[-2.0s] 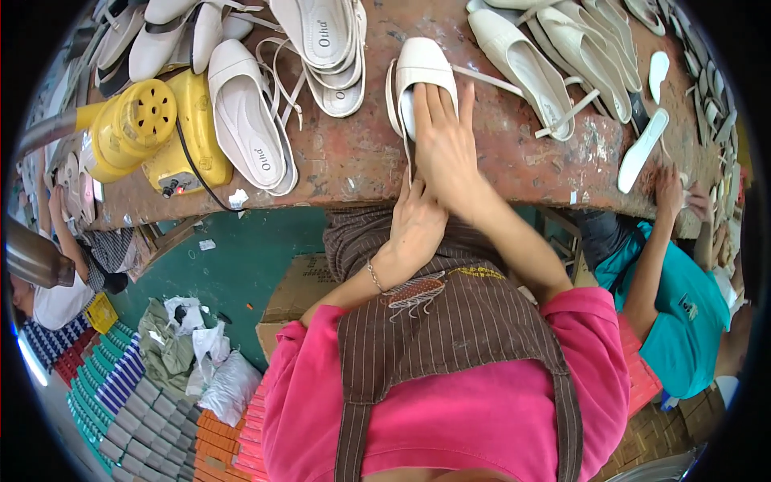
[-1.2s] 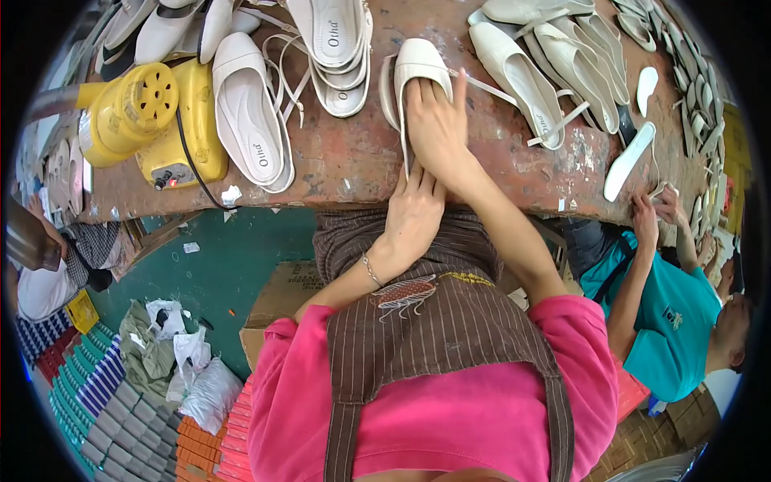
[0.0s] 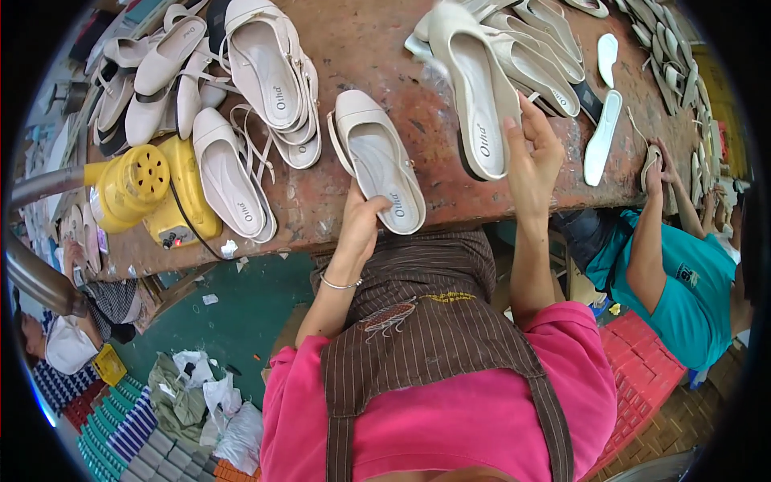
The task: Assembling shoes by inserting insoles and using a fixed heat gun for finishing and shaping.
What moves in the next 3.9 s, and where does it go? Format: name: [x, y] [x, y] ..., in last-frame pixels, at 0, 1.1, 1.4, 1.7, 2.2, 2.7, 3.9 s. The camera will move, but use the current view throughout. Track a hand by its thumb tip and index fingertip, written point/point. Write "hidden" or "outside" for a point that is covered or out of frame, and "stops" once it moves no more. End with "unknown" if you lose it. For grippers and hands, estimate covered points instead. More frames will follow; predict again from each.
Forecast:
cream slingback shoe: [378, 160] [270, 270] [214, 330] [196, 333] [138, 335] [119, 336] [60, 147]
cream slingback shoe: [472, 90] [296, 210] [229, 266] [197, 283] [137, 293] [120, 292] [116, 84]
left hand: [390, 199]/[381, 164] [228, 277]/[248, 204] [199, 329]/[196, 248] [189, 349]/[183, 316] [151, 358]/[137, 331] [133, 354]/[123, 329] [66, 157]/[76, 132]
right hand: [504, 121]/[506, 101] [378, 272]/[337, 237] [300, 283]/[271, 272] [263, 238]/[253, 241] unknown

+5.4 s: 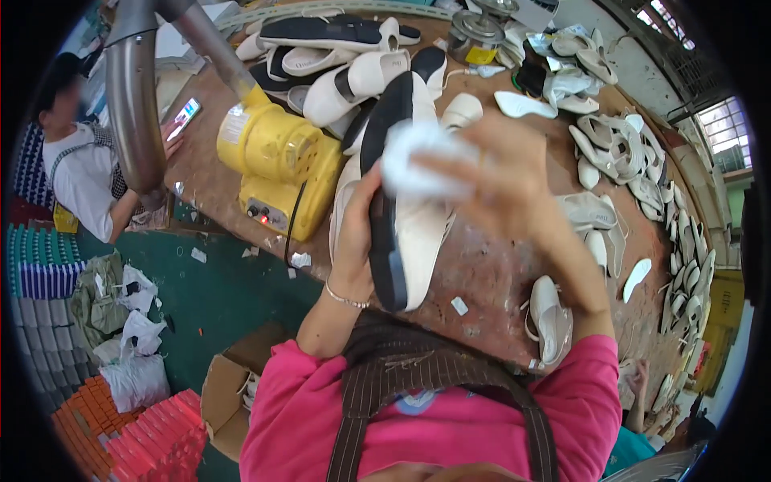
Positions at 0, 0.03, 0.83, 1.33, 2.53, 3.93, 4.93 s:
cream shoe with black sole: [404, 199] [401, 189] [394, 180] [338, 36] [439, 152] hidden hidden
stack of cream slingback shoes: [460, 118] [460, 118] [460, 118] [460, 118] [455, 197] [453, 296] [438, 294]
white cloth: [424, 163] [409, 209] [523, 69] [516, 7] hidden hidden hidden
left hand: [367, 173]/[404, 173] [371, 174]/[408, 176] [356, 164]/[404, 150] [319, 5]/[327, 10] [425, 207]/[418, 191] [359, 278]/[402, 261] [356, 266]/[397, 255]
right hand: [450, 189]/[423, 159] [447, 212]/[418, 187] [518, 85]/[525, 62] [511, 10]/[533, 5] [558, 327]/[588, 327] [478, 312]/[477, 291] [469, 310]/[468, 291]

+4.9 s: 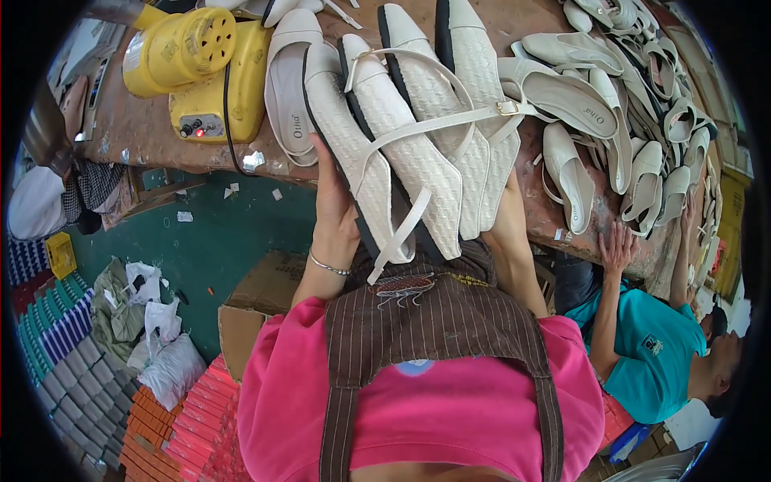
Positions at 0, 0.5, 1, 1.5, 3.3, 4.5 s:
stack of cream slingback shoes: [416, 139] [401, 133] [392, 139] [371, 136] [221, 195] [103, 192]
left hand: [301, 139]/[355, 115] [300, 143]/[352, 118] [286, 143]/[338, 116] [268, 153]/[305, 117] [238, 230]/[199, 213] [94, 222]/[100, 188]
right hand: [469, 163]/[462, 141] [465, 147]/[459, 115] [459, 162]/[457, 133] [478, 164]/[469, 176] [298, 195]/[306, 109] [427, 94]/[423, 98]

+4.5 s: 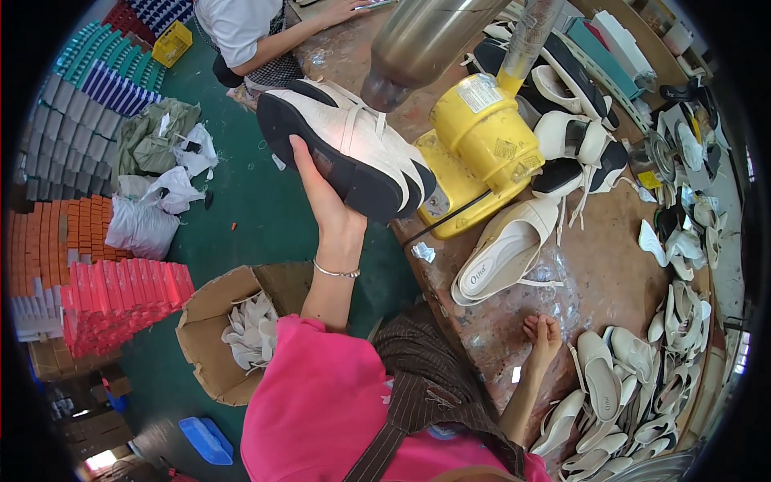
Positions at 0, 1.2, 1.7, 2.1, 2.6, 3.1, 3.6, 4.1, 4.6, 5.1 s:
stack of cream slingback shoes: [347, 147] [334, 152] [325, 179] [312, 188] [326, 237] [613, 127] [527, 23] [567, 58] stops
nested cream slingback shoes: [599, 376] [599, 376] [599, 376] [599, 376] [599, 376] [599, 376] [596, 382] [602, 402] [605, 409] [558, 371]
cream slingback shoe: [558, 422] [558, 422] [558, 422] [558, 422] [558, 422] [558, 422] [558, 422] [558, 422] [553, 422] [559, 376]
left hand: [295, 137]/[325, 117] [255, 172]/[280, 135] [346, 187]/[265, 157] [290, 213]/[200, 186] [246, 282]/[169, 213] [623, 121]/[593, 78] [534, 28]/outside [559, 354]/[549, 349] [538, 420]/[542, 414] [550, 365]/[558, 358]

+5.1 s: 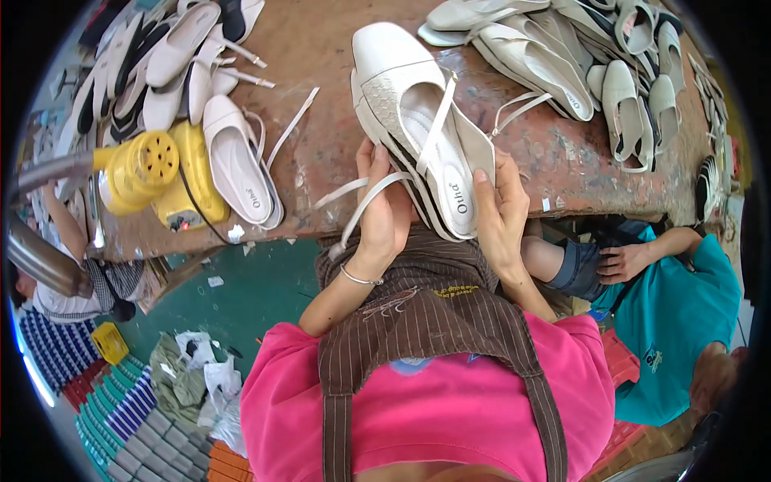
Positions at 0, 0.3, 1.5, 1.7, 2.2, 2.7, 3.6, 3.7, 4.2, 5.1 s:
nested cream slingback shoes: [419, 127] [427, 119] [298, 185] [266, 204] [215, 268] [204, 280] [197, 269] [194, 273] [146, 291] [144, 295]
left hand: [373, 148]/[387, 126] [359, 185]/[345, 124] [242, 236]/[263, 179] [217, 261]/[230, 204] [190, 323]/[185, 277] [209, 338]/[191, 298] [191, 319]/[178, 286] [181, 326]/[172, 294] [139, 338]/[135, 308] [143, 346]/[133, 324]
right hand: [483, 169]/[478, 158] [468, 167]/[464, 140] [393, 178]/[362, 177] [320, 249]/[316, 191] [260, 280]/[240, 243] [226, 278]/[207, 252] [213, 273]/[204, 232] [220, 263]/[209, 233] [309, 160]/[304, 156] [326, 137]/[323, 135]

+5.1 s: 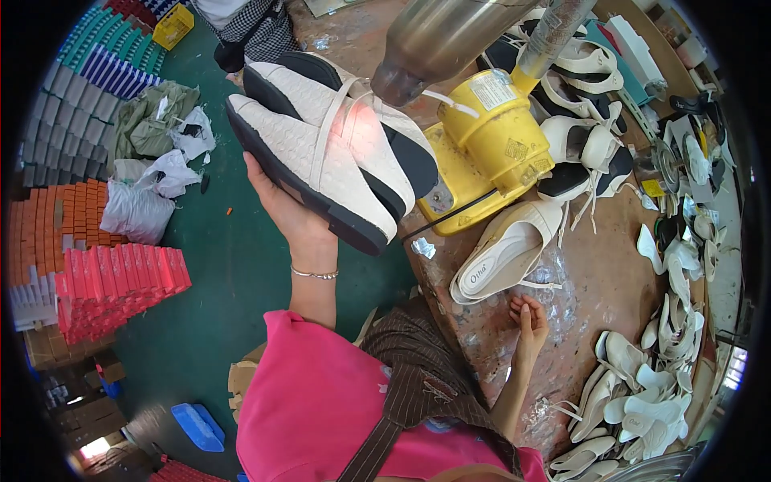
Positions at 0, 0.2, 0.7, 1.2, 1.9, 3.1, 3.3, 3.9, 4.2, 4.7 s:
nested cream slingback shoes: [331, 147] [325, 152] [314, 168] [333, 125] hidden hidden hidden hidden hidden hidden
cream slingback shoe: hidden hidden hidden hidden hidden [578, 359] [526, 323] [535, 322] [527, 325] [527, 325]
cream slingback shoe: [623, 355] [623, 355] [623, 355] [623, 355] [623, 355] [623, 355] [623, 355] [572, 357] [578, 384] [548, 380]
cream slingback shoe: hidden hidden hidden hidden hidden [555, 401] [555, 401] [555, 401] [527, 376] [554, 363]
left hand: [247, 156]/[270, 124] [239, 165]/[263, 131] [237, 183]/[253, 148] [258, 128]/[286, 97] [331, 18]/[358, 18] [501, 367]/[506, 358] [520, 351]/[523, 328] [521, 352]/[547, 340] [515, 362]/[528, 343] [538, 377]/[539, 365]
right hand: [526, 305]/[523, 296] [525, 305]/[523, 296] [526, 303]/[523, 295] [525, 304]/[522, 295] [518, 316]/[518, 308] [545, 398]/[569, 396] [497, 377]/[524, 370] [569, 382]/[576, 377] [567, 414]/[583, 407] [521, 417]/[541, 406]

